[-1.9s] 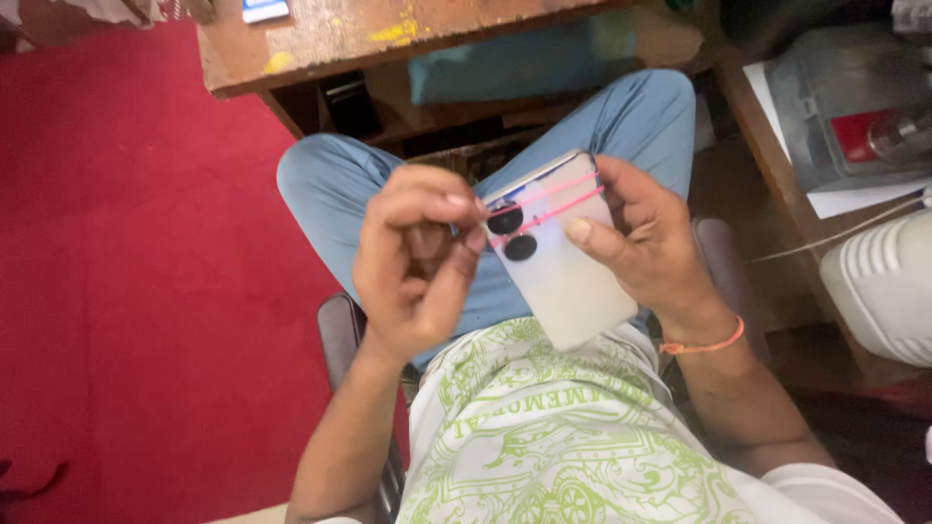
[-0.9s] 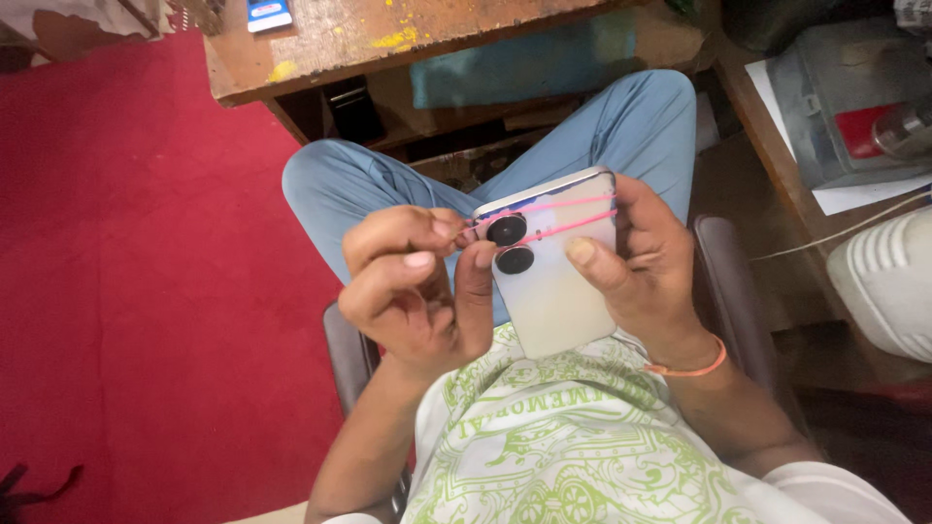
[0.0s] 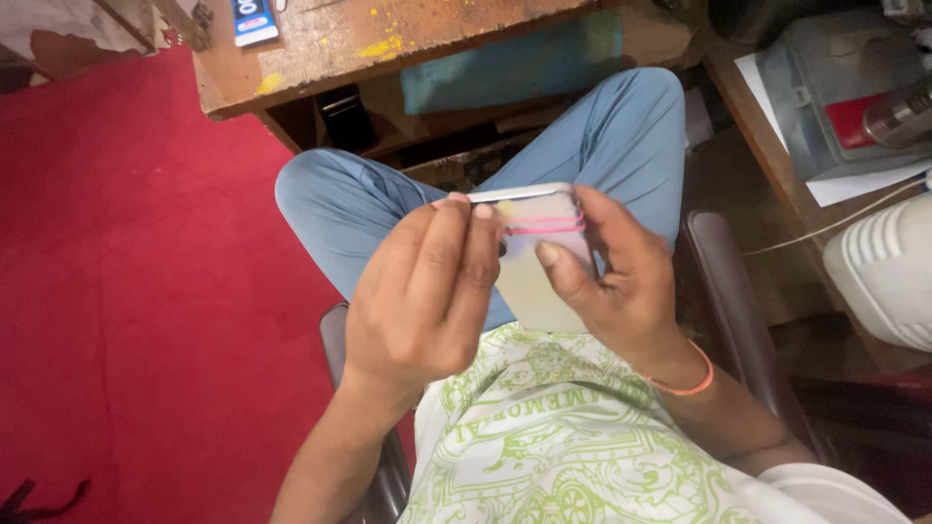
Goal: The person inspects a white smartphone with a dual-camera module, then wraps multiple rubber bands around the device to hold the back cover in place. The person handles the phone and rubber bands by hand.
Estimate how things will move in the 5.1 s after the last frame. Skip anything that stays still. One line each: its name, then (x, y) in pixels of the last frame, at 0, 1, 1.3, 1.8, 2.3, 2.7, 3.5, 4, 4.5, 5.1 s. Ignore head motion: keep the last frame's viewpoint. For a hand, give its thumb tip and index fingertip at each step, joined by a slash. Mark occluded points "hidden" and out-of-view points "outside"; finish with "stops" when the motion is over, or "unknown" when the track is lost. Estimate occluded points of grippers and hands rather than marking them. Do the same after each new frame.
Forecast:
white dual-camera smartphone: (542, 259) (536, 292) (539, 297) (542, 298) (516, 294) (539, 286) (535, 289) (536, 288) (530, 289) (509, 283)
pink rubber band: (540, 227) (516, 265) (517, 265) (529, 267) (521, 280) (543, 281) (533, 282) (529, 277) (518, 275) (502, 266)
left hand: (486, 224)/(481, 202) (460, 264)/(446, 251) (455, 266)/(443, 255) (452, 288)/(448, 252) (439, 296)/(420, 224) (536, 284)/(510, 255) (520, 265)/(505, 256) (519, 266)/(496, 248) (530, 294)/(484, 250) (449, 266)/(438, 226)
right hand: (545, 248)/(556, 192) (548, 290)/(557, 223) (553, 284)/(554, 221) (562, 281)/(563, 223) (542, 297)/(549, 237) (518, 300)/(526, 245) (513, 299)/(532, 263) (510, 300)/(527, 250) (518, 292)/(555, 240) (519, 295)/(556, 223)

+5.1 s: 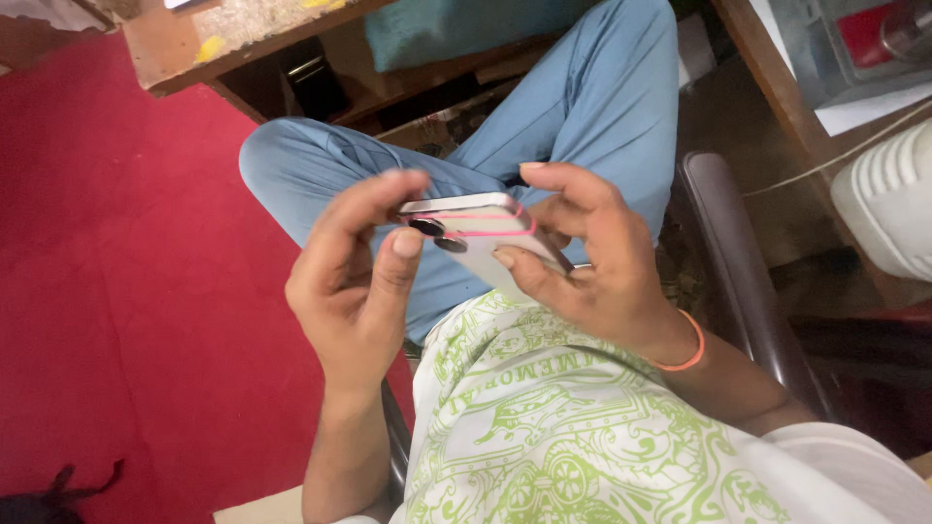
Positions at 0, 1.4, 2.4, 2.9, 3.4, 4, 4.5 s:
white dual-camera smartphone: (489, 245) (539, 244) (552, 263) (554, 251) (563, 139) outside outside
pink rubber band: (481, 227) (522, 179) (515, 202) (523, 171) (566, 44) outside outside
left hand: (417, 232)/(401, 188) (458, 237)/(443, 177) (523, 264)/(485, 234) (487, 242)/(486, 208) (526, 186)/(518, 176) outside outside
right hand: (502, 257)/(535, 174) (559, 199)/(540, 137) (556, 198)/(506, 162) (567, 185)/(516, 142) (583, 77)/(586, 26) outside outside

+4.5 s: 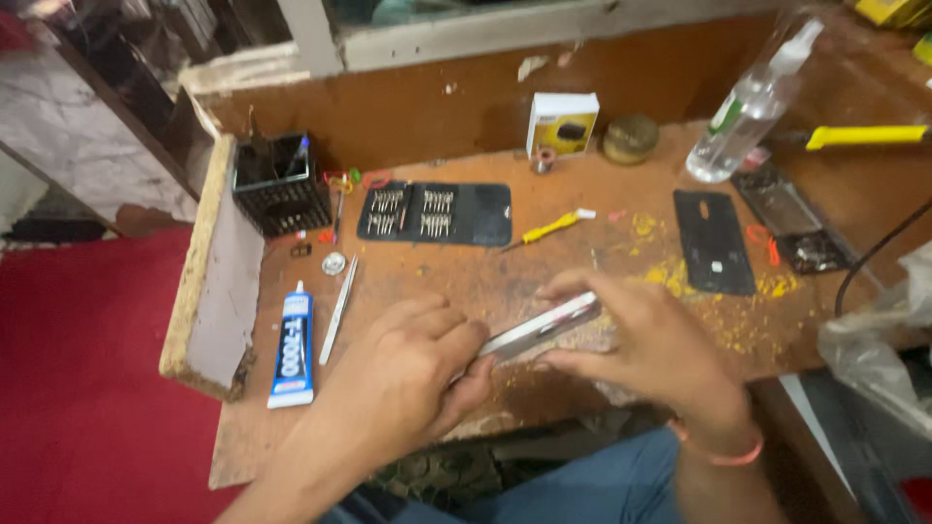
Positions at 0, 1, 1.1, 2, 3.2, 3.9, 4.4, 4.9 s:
white dual-camera smartphone: (536, 329) (549, 272) (533, 280) (528, 297) (514, 300) (536, 296) (644, 225) (589, 243)
pink rubber band: (559, 364) (565, 347) (548, 353) (532, 380) (530, 388) (538, 389) (588, 318) (568, 336)
left hand: (483, 370)/(466, 358) (546, 344)/(508, 268) (525, 340)/(497, 295) (505, 338)/(491, 331) (502, 311)/(479, 341) (501, 298)/(490, 332) (378, 160)/(382, 152) (369, 164)/(369, 164)
right hand: (559, 369)/(555, 308) (581, 296)/(567, 276) (564, 300)/(550, 287) (552, 335)/(538, 316) (547, 320)/(519, 312) (557, 316)/(539, 303) (649, 263)/(630, 235) (616, 265)/(568, 267)

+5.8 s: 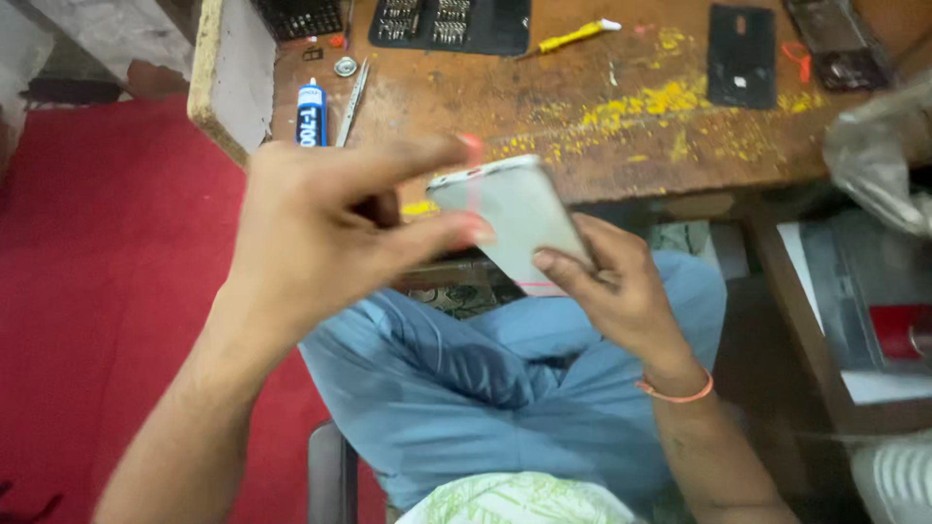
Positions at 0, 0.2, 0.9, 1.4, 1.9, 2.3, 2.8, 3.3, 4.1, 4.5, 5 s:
white dual-camera smartphone: (517, 226) (531, 293) (544, 400) (548, 418) (533, 421) (543, 434) (515, 432) (522, 450) (516, 467) (531, 477) (517, 491)
pink rubber band: (475, 191) (536, 278) (531, 349) (525, 363) (514, 411) (528, 423) (514, 414) (505, 424) (509, 437) (514, 441) (518, 453)
left hand: (457, 218)/(446, 150) (513, 323)/(485, 270) (492, 434)/(451, 427) (488, 436)/(468, 432) (492, 433)/(464, 419) (512, 485)/(485, 430) (498, 473)/(460, 431) (490, 476)/(458, 458) (498, 497)/(462, 483) (502, 496)/(473, 472) (495, 503)/(463, 475)
right hand: (541, 256)/(542, 239) (531, 312)/(539, 291) (522, 389)/(554, 390) (533, 429)/(537, 398) (524, 428)/(541, 410) (530, 435)/(544, 418) (532, 434)/(526, 418) (517, 463)/(517, 434) (520, 480)/(526, 459) (526, 474)/(539, 465) (534, 485)/(519, 486)

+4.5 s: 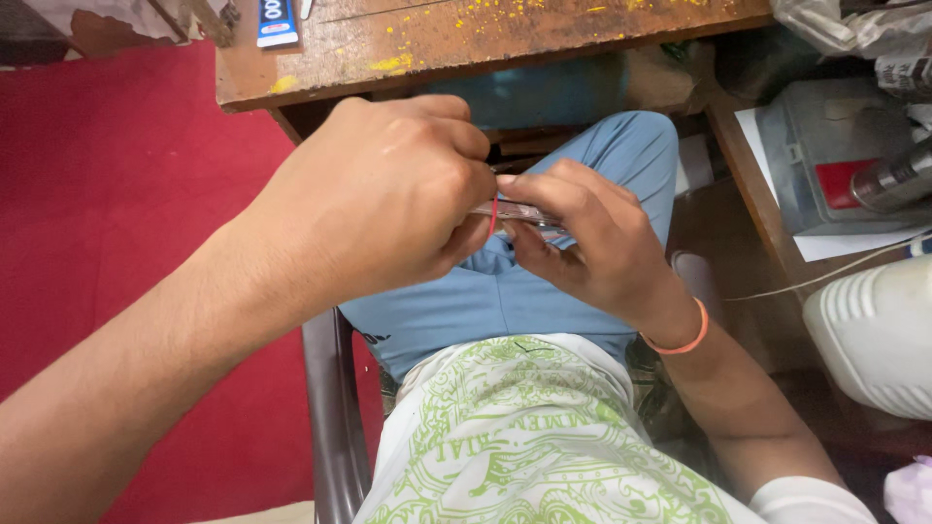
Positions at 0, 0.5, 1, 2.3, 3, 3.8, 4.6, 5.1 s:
white dual-camera smartphone: (508, 213) (497, 216) (456, 255) (482, 204) (507, 206) (446, 260) (627, 174) (596, 156)
pink rubber band: hidden hidden (513, 295) (532, 291) (526, 315) (504, 340) (590, 270) (539, 258)
pink rubber band: (494, 215) (497, 223) (457, 215) (473, 253) (521, 252) (482, 287) (462, 299) (351, 309)
left hand: (484, 225)/(456, 205) (478, 225)/(447, 194) (453, 226)/(389, 183) (449, 313)/(427, 285) (503, 274)/(489, 268) (445, 292)/(441, 267) (318, 413)/(316, 413) (121, 423)/(166, 341)
right hand: (505, 226)/(514, 181) (512, 227)/(496, 187) (503, 241)/(491, 214) (542, 218)/(522, 196) (570, 241)/(552, 196) (519, 303)/(519, 250) (657, 180)/(622, 161) (633, 167)/(598, 142)

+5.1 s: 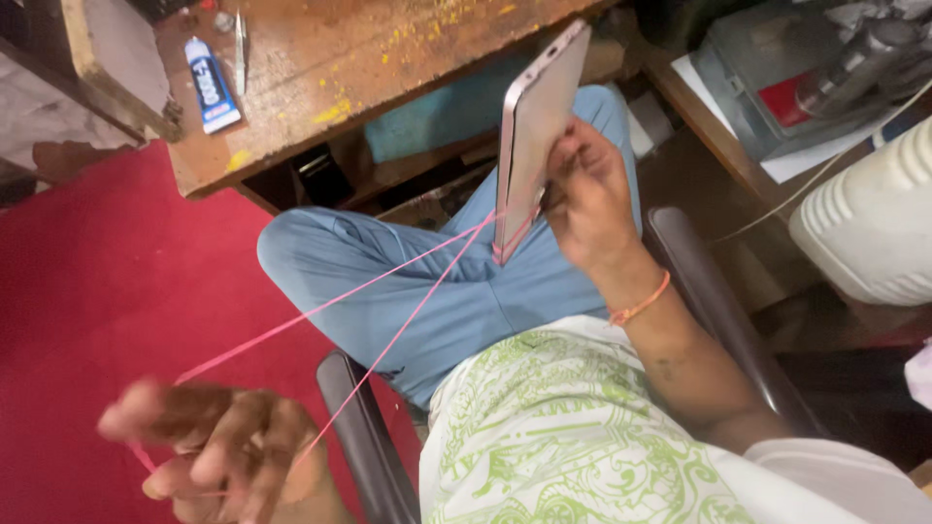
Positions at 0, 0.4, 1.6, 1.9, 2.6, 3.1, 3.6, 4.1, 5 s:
white dual-camera smartphone: (534, 138) (442, 234) (489, 169) (481, 201) (459, 216) (458, 226) (482, 158) (457, 167) (415, 274)
pink rubber band: (511, 247) hidden (564, 219) (559, 244) (534, 270) (525, 286) (526, 246) (483, 264) hidden
pink rubber band: (342, 342) (400, 242) (487, 218) (477, 232) (477, 229) (474, 245) (428, 277) (395, 302) (445, 254)
left hand: (154, 503)/(174, 416) (447, 277)/(417, 198) (470, 301)/(465, 284) (453, 292)/(443, 302) (473, 287)/(465, 282) (474, 294)/(466, 287) (330, 411)/(351, 419) (252, 412)/(267, 427) (450, 280)/(442, 257)
right hand: (569, 139)/(533, 125) (476, 226)/(481, 200) (510, 152)/(494, 133) (501, 179)/(484, 161) (487, 196)/(463, 184) (476, 208)/(453, 216) (510, 139)/(483, 133) (506, 166)/(476, 146) (450, 268)/(456, 242)

